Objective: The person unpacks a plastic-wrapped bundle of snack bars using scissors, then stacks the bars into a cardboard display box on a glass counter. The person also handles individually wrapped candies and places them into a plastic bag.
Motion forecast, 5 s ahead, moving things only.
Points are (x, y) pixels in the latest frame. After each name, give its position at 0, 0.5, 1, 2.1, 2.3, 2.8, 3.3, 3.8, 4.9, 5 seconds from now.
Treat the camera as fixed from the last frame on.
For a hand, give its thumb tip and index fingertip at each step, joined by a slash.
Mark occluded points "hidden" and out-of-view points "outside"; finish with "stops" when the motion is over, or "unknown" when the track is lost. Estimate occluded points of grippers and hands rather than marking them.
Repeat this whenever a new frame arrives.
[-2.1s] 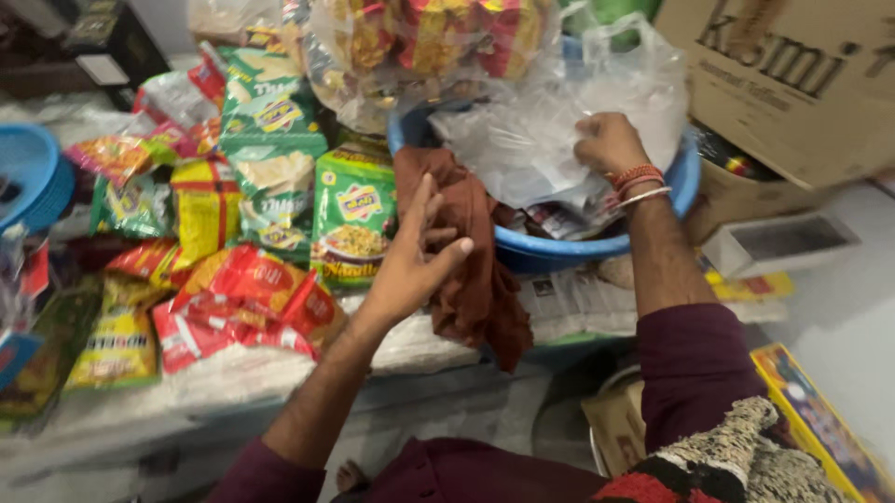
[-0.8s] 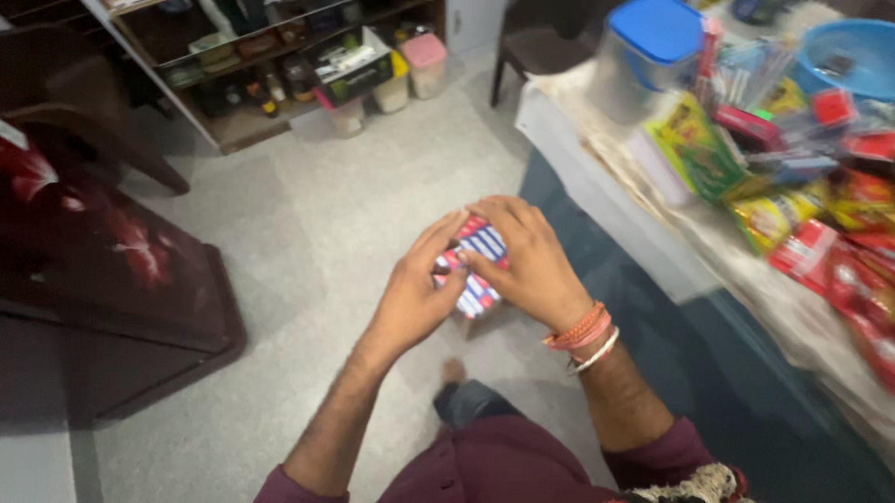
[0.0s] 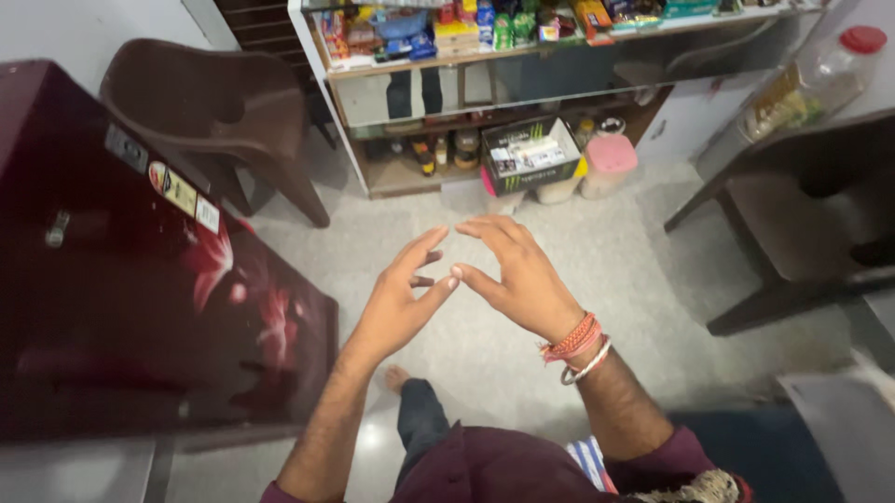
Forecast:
clear plastic wrapper strip: hidden hidden hidden outside outside outside outside outside (188, 82) (177, 97)
left hand: (453, 279)/(444, 225) (353, 87)/(355, 55) outside outside outside outside outside outside (201, 108)/(202, 108) (186, 121)/(188, 121)
right hand: (458, 270)/(461, 225) (358, 88)/(366, 62) outside outside outside outside outside outside outside outside

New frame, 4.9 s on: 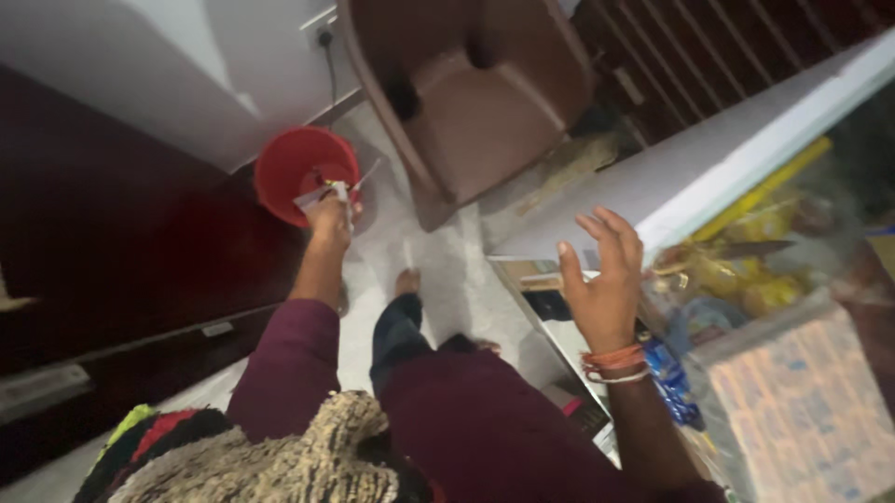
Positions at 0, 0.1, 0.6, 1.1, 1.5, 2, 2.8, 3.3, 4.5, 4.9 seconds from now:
plastic-wrapped bundle of snack bars: (804, 412) (804, 412) (804, 412) (804, 412) (804, 412) (804, 412) (756, 405) (758, 370) (893, 399) (854, 378)
brass-handled scissors: (706, 256) (706, 256) (706, 256) (706, 256) (707, 264) (761, 338) outside outside outside (888, 499)
clear plastic wrapper strip: (336, 193) (308, 188) (300, 183) (342, 228) hidden hidden hidden hidden hidden hidden
left hand: (349, 178)/(352, 175) (320, 170)/(324, 167) (286, 144)/(287, 139) (544, 161)/(550, 150) (675, 279)/(684, 251) (754, 317)/(754, 320) (680, 438)/(740, 434) (662, 357)/(739, 370) (802, 370)/(882, 344) (853, 342)/outside
right hand: (563, 248)/(581, 221) (542, 240)/(559, 211) (541, 266)/(562, 244) (678, 358)/(713, 350) (726, 420)/(762, 419) (716, 373)/(725, 355) (730, 498)/(740, 502) (705, 496)/outside (758, 466)/(778, 496) (807, 431)/(835, 462)

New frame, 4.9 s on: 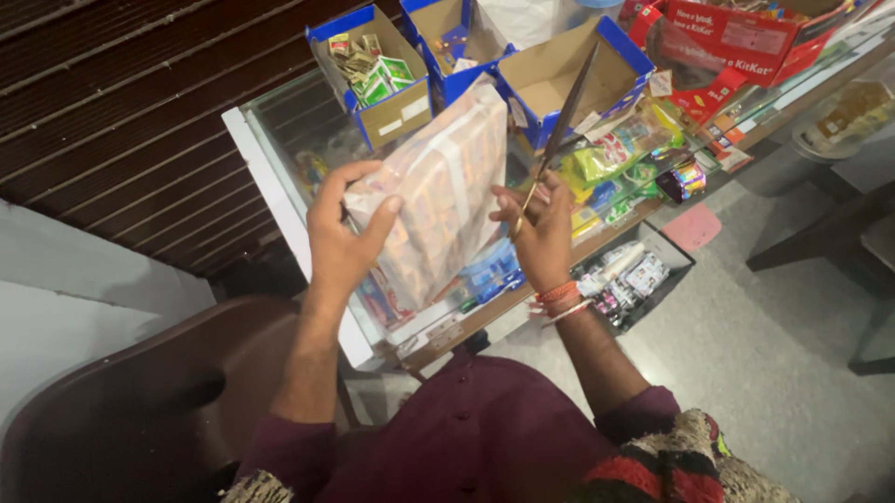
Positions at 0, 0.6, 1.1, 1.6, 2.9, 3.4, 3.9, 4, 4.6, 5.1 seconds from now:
plastic-wrapped bundle of snack bars: (431, 198) (443, 208) (438, 208) (436, 209) (470, 182) (470, 182) (466, 181) (463, 182) stops
brass-handled scissors: (547, 161) (531, 184) (535, 202) (518, 201) (472, 266) (462, 286) (464, 326) (465, 333) (454, 317) (447, 309)
left hand: (395, 204)/(376, 170) (440, 173)/(421, 167) (437, 147)/(413, 129) (449, 167)/(421, 168) (411, 216)/(418, 232) (418, 235)/(422, 245) (426, 256)/(427, 263) stops
right hand: (504, 199)/(533, 176) (490, 229)/(516, 206) (493, 243)/(518, 217) (483, 245)/(505, 217) (475, 309)/(475, 290) (478, 325)/(474, 307) (485, 362)/(476, 353) (488, 369)/(479, 363) (470, 337)/(466, 349) (460, 325)/(461, 341)

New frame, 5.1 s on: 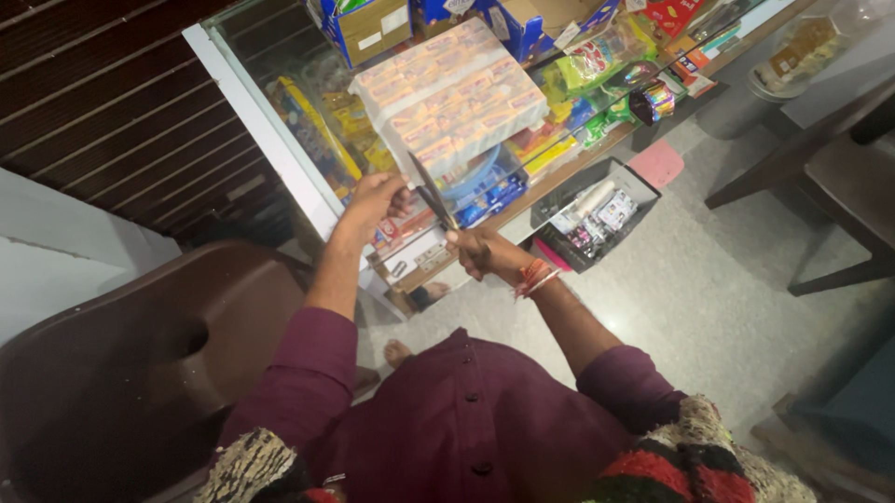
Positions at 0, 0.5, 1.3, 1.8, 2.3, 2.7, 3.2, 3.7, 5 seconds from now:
brass-handled scissors: (441, 210) (437, 212) (419, 198) (416, 188) (411, 178) (402, 169) (390, 157) stops
left hand: (409, 170)/(410, 185) (405, 169)/(408, 183) (407, 170)/(410, 182) (406, 171)/(409, 183) (402, 173)/(406, 184) (400, 173)/(405, 182) (388, 182)/(395, 178) (370, 156)/(378, 160) (376, 121)/(376, 133)
right hand: (450, 234)/(451, 254) (442, 242)/(455, 263) (425, 216)/(423, 239) (419, 208)/(423, 230) (404, 189)/(421, 216) (395, 181)/(404, 203) (380, 169)/(390, 197) (378, 164)/(393, 191) (397, 170)/(400, 190)

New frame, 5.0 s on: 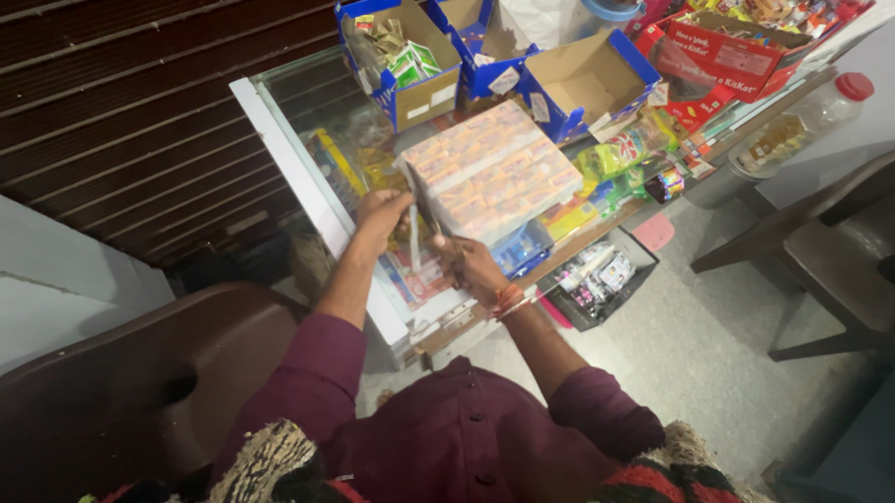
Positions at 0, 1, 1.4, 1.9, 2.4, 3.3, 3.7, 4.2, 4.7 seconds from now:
brass-handled scissors: (431, 224) (428, 224) (423, 221) (415, 215) (415, 219) (403, 219) (398, 222) (382, 216) hidden
clear plastic wrapper strip: (414, 231) (407, 225) (402, 220) (395, 213) (369, 203) (367, 199) (363, 198) (348, 220) (261, 396)
left hand: (417, 188)/(416, 198) (411, 192)/(412, 204) (405, 189)/(407, 203) (398, 189)/(403, 199) (364, 180)/(373, 181) (359, 186)/(371, 183) (356, 190)/(366, 186) (339, 214)/(349, 210) (246, 382)/(248, 376)
right hand: (439, 238)/(436, 255) (428, 245)/(423, 243) (416, 243)/(418, 245) (408, 236)/(408, 237) (413, 240)/(417, 252) (391, 240)/(402, 235) (397, 254)/(416, 229) (383, 247)/(390, 215) (379, 202)/(392, 197)

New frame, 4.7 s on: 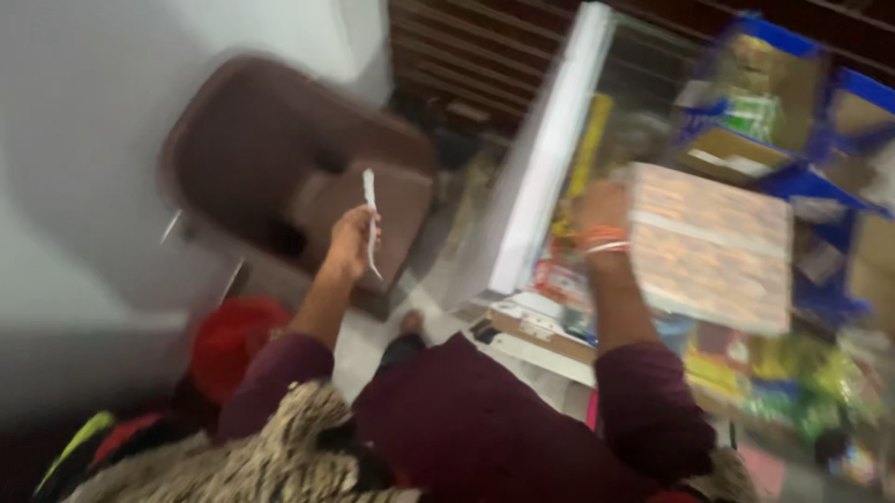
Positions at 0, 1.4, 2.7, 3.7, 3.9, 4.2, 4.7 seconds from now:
plastic-wrapped bundle of snack bars: (708, 247) (708, 247) (700, 257) (669, 257) (658, 269) (751, 289) (751, 289)
empty blue cardboard display box: (846, 258) (846, 258) (846, 258) outside outside (716, 47) outside
left hand: (374, 203)/(378, 202) (494, 167)/(500, 162) (591, 196)/(596, 200) (609, 237)/(615, 216) (623, 256)/(630, 232) (640, 269)/(653, 251) (604, 243)/(613, 227)
right hand: (576, 190)/(588, 197) (619, 279)/(662, 262) (709, 308)/(754, 308) (833, 302)/(840, 310) (850, 281)/(840, 272) (763, 158)/(752, 144) (721, 50)/(710, 48)

